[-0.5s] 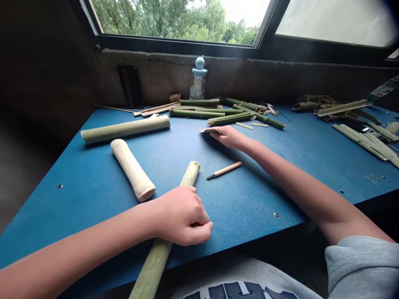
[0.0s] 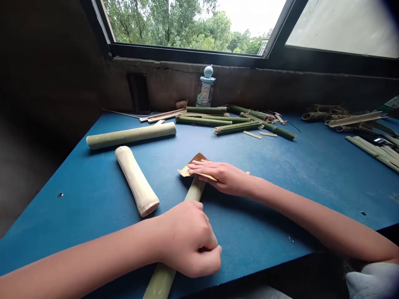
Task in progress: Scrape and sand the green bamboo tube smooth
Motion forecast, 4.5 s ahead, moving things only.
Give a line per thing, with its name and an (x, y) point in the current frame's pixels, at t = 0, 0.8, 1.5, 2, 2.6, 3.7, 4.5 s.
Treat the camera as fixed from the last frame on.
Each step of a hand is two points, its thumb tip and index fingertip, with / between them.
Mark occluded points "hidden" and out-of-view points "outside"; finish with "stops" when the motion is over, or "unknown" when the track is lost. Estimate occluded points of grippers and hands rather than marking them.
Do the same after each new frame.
scraped green bamboo tube: (178, 241) (178, 237) (174, 238) (163, 267) (171, 250) (193, 230) (193, 235)
brown sandpaper sheet: (196, 167) (227, 155) (227, 155) (224, 149) (171, 172) (209, 173) (231, 157)
wooden-handled carving knife: (234, 189) (229, 190) (204, 114) (210, 116) stops
left hand: (212, 252)/(193, 252) (214, 248)/(192, 250) (211, 253)/(188, 253) (212, 252)/(186, 254) (205, 248)/(184, 247) (234, 250)/(216, 253) (218, 213)/(214, 206)
right hand: (201, 190)/(184, 186) (231, 193)/(223, 186) (200, 118)/(200, 113) (220, 163)/(216, 151) (177, 178)/(167, 183) (215, 185)/(197, 179) (234, 163)/(228, 165)

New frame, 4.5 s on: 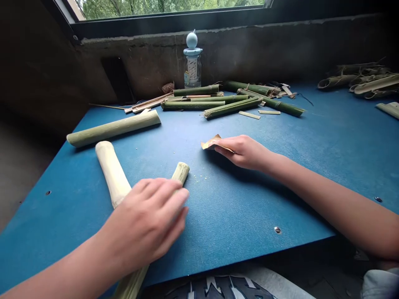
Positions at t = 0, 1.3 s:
scraped green bamboo tube: (153, 233) (175, 190)
brown sandpaper sheet: (214, 144) (175, 154)
left hand: (184, 209)/(184, 200) (193, 220)/(180, 221)
right hand: (216, 151)/(212, 153) (177, 162)/(172, 165)

